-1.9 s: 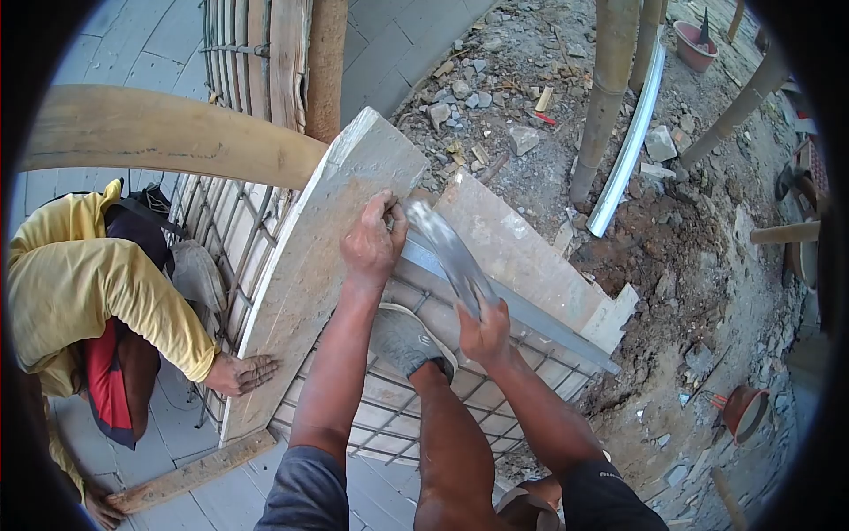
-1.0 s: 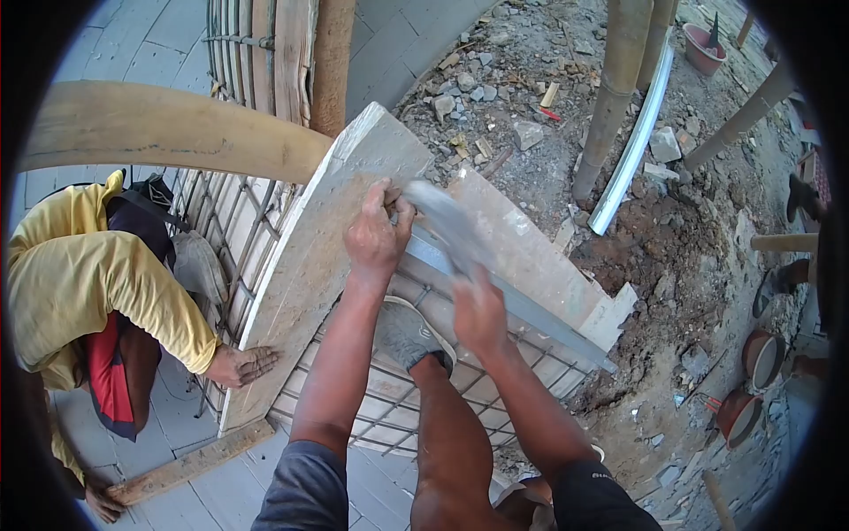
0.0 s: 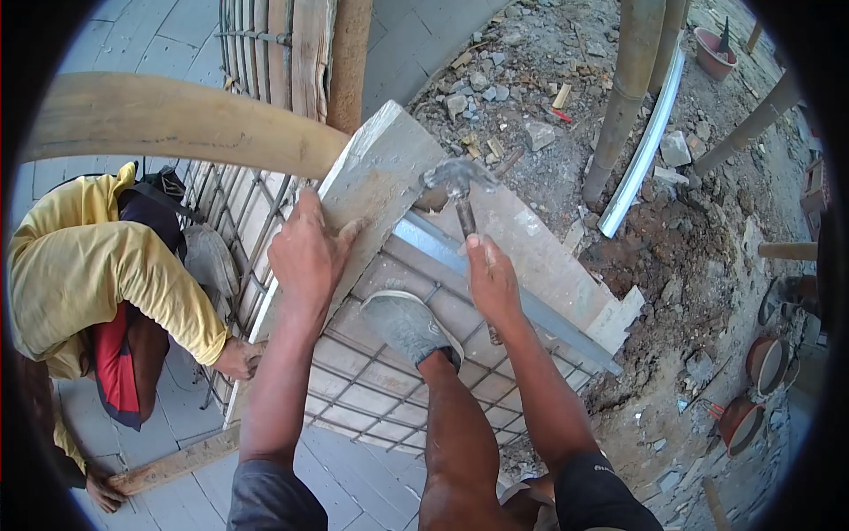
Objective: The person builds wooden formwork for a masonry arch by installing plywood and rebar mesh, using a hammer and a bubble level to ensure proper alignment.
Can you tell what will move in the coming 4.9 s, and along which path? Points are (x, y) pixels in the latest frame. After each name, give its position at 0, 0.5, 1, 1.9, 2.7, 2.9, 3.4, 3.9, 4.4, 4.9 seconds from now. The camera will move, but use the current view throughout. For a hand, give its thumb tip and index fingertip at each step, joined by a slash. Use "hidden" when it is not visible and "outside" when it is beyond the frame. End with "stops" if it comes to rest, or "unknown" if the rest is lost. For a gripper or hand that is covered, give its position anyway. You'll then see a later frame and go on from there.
claw hammer: (466, 215) (471, 216) (447, 179) (450, 244) (587, 364) (471, 239) (454, 261) (531, 294) (560, 357) (460, 228)
left hand: (355, 225)/(315, 207) (356, 224)/(317, 214) (355, 225)/(318, 215) (357, 227)/(317, 214) (362, 230)/(315, 185) (364, 229)/(315, 182) (360, 222)/(314, 178) (362, 231)/(317, 185) stops
right hand: (473, 238)/(475, 249) (482, 237)/(475, 256) (467, 222)/(484, 225) (456, 263)/(448, 281) (502, 344)/(498, 322) (467, 274)/(469, 264) (451, 286)/(461, 288) (486, 308)/(493, 301) (481, 309)/(485, 300) (463, 263)/(471, 259)

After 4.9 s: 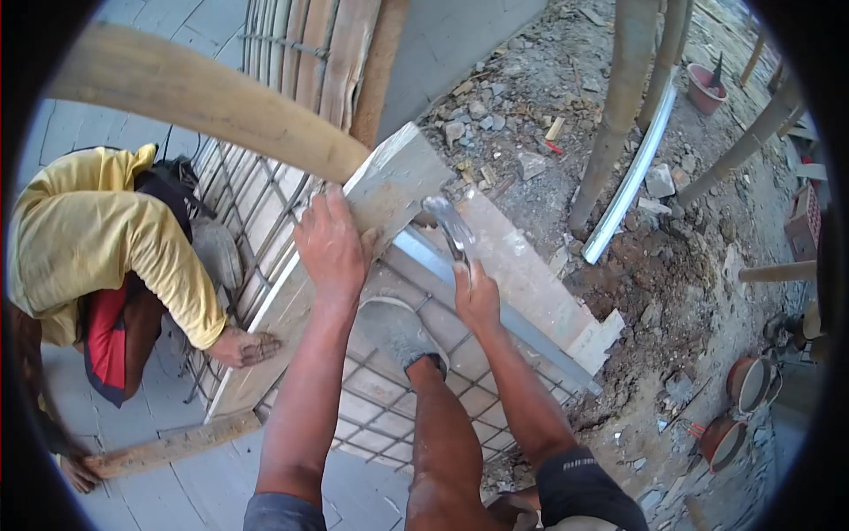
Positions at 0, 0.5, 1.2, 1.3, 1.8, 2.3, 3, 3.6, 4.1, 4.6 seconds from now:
claw hammer: (455, 242) (579, 455) (665, 514) (677, 485) (686, 464) (689, 457) (704, 412) (613, 252) (564, 215) (498, 243)
steel nail: hidden hidden hidden hidden hidden hidden hidden (389, 222) (369, 195) (367, 190)
left hand: (371, 237)/(336, 191) (403, 285)/(352, 232) (613, 475)/(606, 466) (638, 458)/(633, 452) (684, 398)/(685, 391) (689, 409)/(687, 407) (601, 413)/(597, 409) (404, 214)/(391, 214) (383, 199)/(368, 199) (382, 197)/(366, 196)
right hand: (456, 273)/(463, 270) (577, 466)/(579, 465) (659, 523)/(657, 529) (671, 498)/(668, 503) (683, 476)/(681, 482) (685, 470)/(684, 476) (699, 418)/(703, 425) (625, 276)/(625, 269) (579, 238)/(572, 211) (521, 242)/(518, 219)

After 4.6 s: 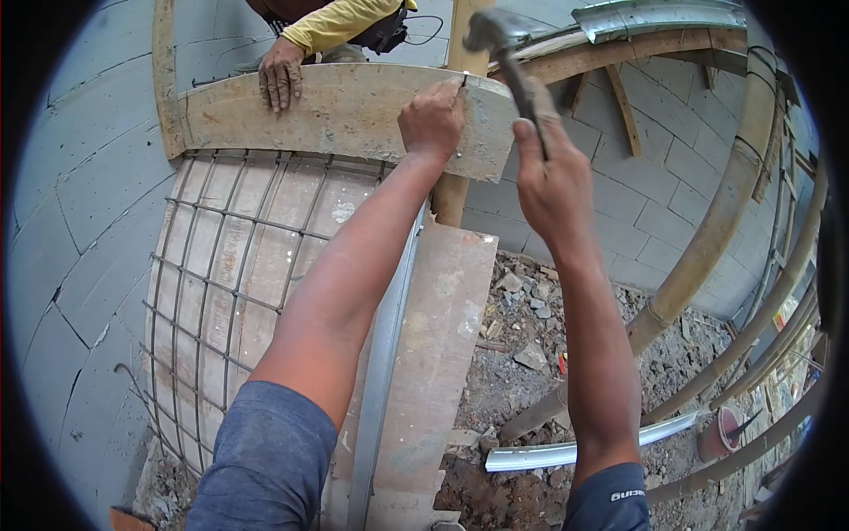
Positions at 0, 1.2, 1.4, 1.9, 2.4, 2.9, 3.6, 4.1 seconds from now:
claw hammer: (515, 80) (532, 384) (522, 425) (470, 452) (473, 450) (455, 455) (440, 455) (463, 428)
left hand: (464, 93)/(457, 84) (458, 208)/(430, 154) (441, 287)/(419, 237) (384, 435)/(361, 394) (273, 448)/(251, 413) (205, 412)/(175, 384) (212, 416)/(179, 383) (212, 416)/(178, 383)
right hand: (526, 126)/(545, 81) (526, 410)/(527, 398) (513, 449)/(518, 436) (461, 479)/(469, 470) (463, 473)/(474, 471) (457, 467)/(456, 483) (440, 466)/(440, 481) (468, 447)/(472, 457)

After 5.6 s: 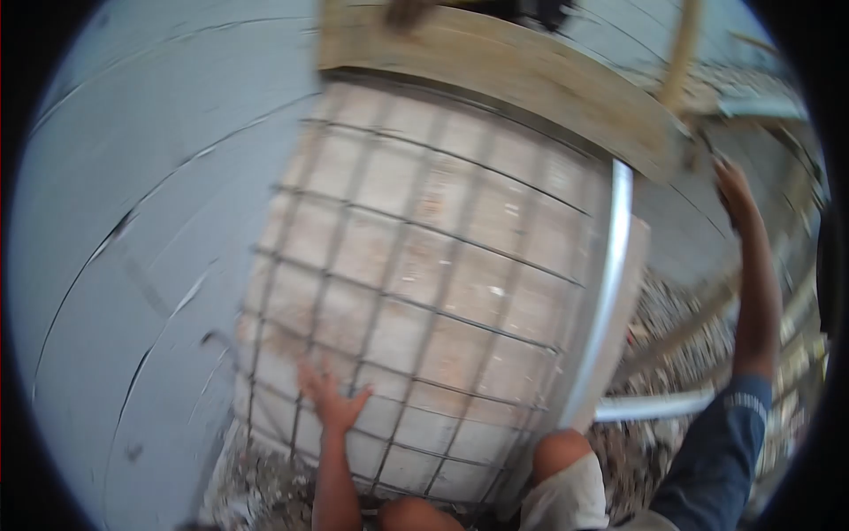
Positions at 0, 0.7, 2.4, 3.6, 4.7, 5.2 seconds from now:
claw hammer: (706, 146) hidden hidden (611, 483) stops
left hand: (369, 391)/(322, 356) outside (435, 436)/(418, 409) (424, 436)/(400, 405) (443, 462)/(400, 403) (440, 462)/(397, 405)
right hand: (713, 160)/(712, 173) (402, 377)/(400, 371) outside (714, 452)/(715, 447) (688, 373)/(687, 370) (702, 414)/(700, 412)

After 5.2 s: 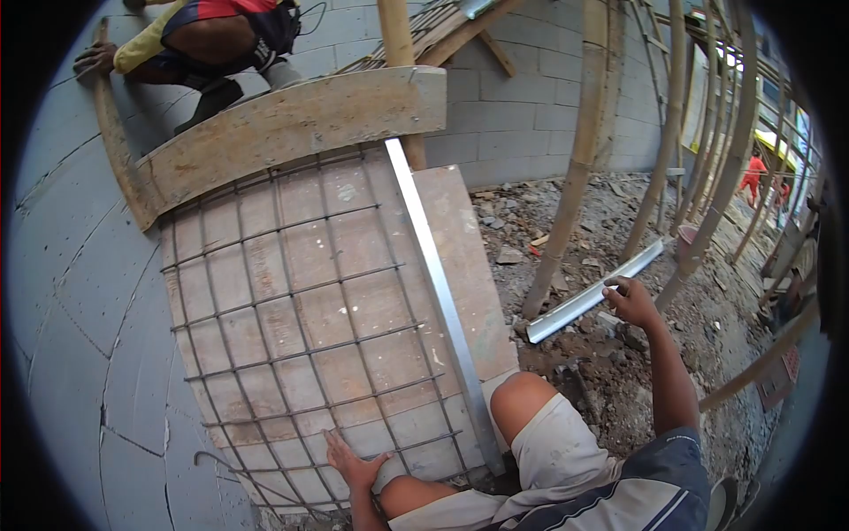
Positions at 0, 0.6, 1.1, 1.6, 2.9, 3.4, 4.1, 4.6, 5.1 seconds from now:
yellow bubble level: hidden hidden hidden (793, 229) (746, 272) (650, 142) (329, 73) (295, 70) (315, 71)
left hand: (394, 457)/(334, 433) (383, 456)/(334, 431) (382, 455)/(332, 432) (382, 455)/(332, 432) (302, 438)/(294, 430) (309, 423)/(312, 453) (313, 424)/(311, 447) stops
right hand: (606, 292)/(608, 288) (696, 320)/(693, 320) (698, 318)/(697, 321) (698, 309)/(696, 310) (764, 253)/(745, 246) (650, 140)/(633, 123) (350, 93)/(358, 57) (296, 86)/(310, 58) (318, 76)/(333, 57)

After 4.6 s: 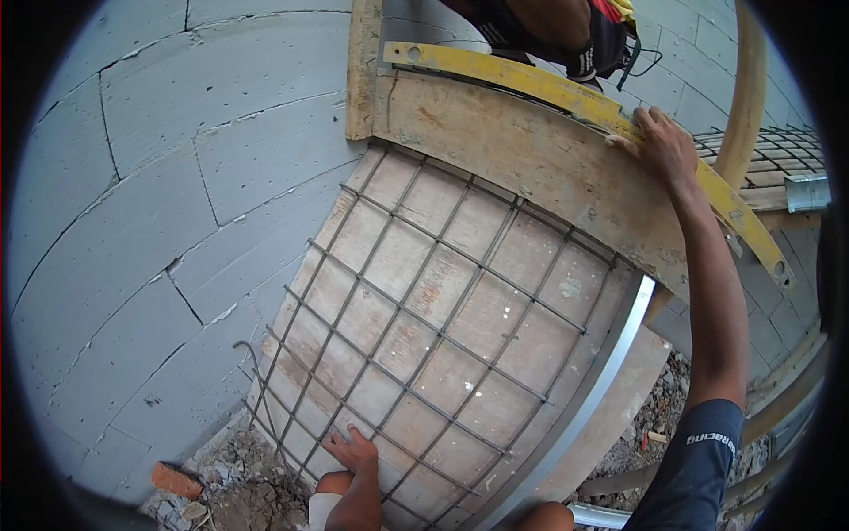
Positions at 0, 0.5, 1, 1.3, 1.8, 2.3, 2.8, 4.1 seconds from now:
yellow bubble level: (621, 122) (639, 140) stops
right hand: (612, 142)/(641, 121) (639, 151)/(662, 140) (632, 152)/(660, 132) (622, 150)/(652, 112) (622, 155)/(664, 148) stops

